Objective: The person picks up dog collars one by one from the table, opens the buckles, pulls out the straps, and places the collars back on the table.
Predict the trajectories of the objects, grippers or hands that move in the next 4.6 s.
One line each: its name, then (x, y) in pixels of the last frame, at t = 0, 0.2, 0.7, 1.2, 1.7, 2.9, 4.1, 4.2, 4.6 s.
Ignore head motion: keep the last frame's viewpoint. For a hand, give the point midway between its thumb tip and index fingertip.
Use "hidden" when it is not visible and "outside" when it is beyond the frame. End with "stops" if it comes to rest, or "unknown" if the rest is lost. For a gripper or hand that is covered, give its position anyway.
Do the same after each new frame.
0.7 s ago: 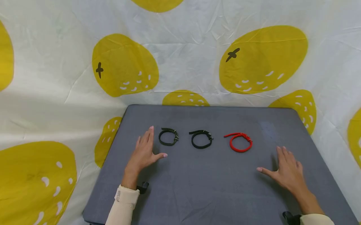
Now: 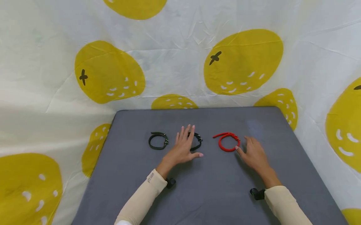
red dog collar: (228, 142) (228, 142) (228, 142) (226, 147) (220, 145) (193, 149) (197, 149) stops
left hand: (202, 141) (213, 135) (225, 138) (222, 143) (218, 141) (194, 145) (202, 152) stops
right hand: (245, 143) (242, 141) (239, 139) (237, 143) (230, 141) (209, 148) (205, 153) stops

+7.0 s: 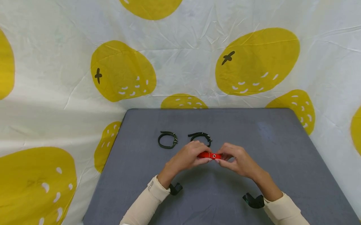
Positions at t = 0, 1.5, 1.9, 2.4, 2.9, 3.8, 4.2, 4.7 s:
left hand: (215, 158) (210, 158) (208, 158) (209, 160) (210, 159) (206, 156) (205, 155) (210, 157)

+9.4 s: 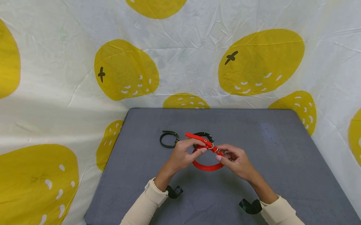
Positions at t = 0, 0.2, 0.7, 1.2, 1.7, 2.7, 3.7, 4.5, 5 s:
red dog collar: (207, 156) (206, 155) (206, 153) (206, 152) (205, 154) (205, 156) (207, 160) (209, 161) (208, 164)
left hand: (209, 151) (211, 151) (210, 148) (210, 148) (211, 146) (212, 151) (213, 153) (210, 156) (213, 161)
right hand: (221, 156) (220, 157) (218, 154) (219, 155) (219, 154) (219, 155) (219, 161) (219, 160) (215, 163)

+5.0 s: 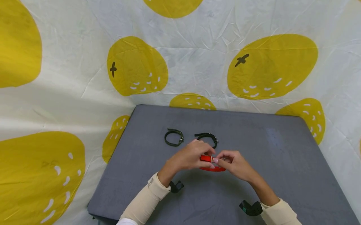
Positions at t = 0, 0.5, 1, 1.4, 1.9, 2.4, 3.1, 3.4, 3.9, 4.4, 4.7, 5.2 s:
red dog collar: (213, 164) (214, 163) (215, 161) (215, 159) (217, 158) (217, 162) (221, 152) (219, 155) (217, 162) (219, 164) (219, 175) (220, 189)
left hand: (218, 162) (218, 160) (216, 156) (216, 155) (214, 153) (210, 153) (198, 143) (194, 146) (183, 148) (173, 156) (170, 165) (172, 179)
right hand: (219, 164) (221, 161) (222, 158) (223, 157) (229, 155) (235, 152) (250, 148) (251, 150) (254, 150) (269, 159) (269, 174) (275, 192)

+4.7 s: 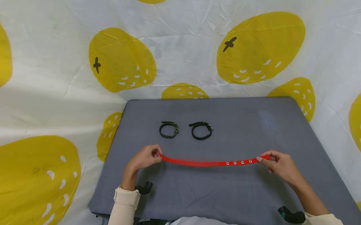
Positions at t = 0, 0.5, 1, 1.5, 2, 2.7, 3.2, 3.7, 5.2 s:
red dog collar: (213, 164) (215, 178) (211, 177) stops
left hand: (164, 159) (168, 172) (164, 173) (163, 172) (163, 172) (163, 170) (164, 156) (186, 128) (204, 129)
right hand: (262, 158) (268, 175) (265, 177) (263, 174) (262, 176) (263, 174) (262, 158) (238, 137) (213, 130)

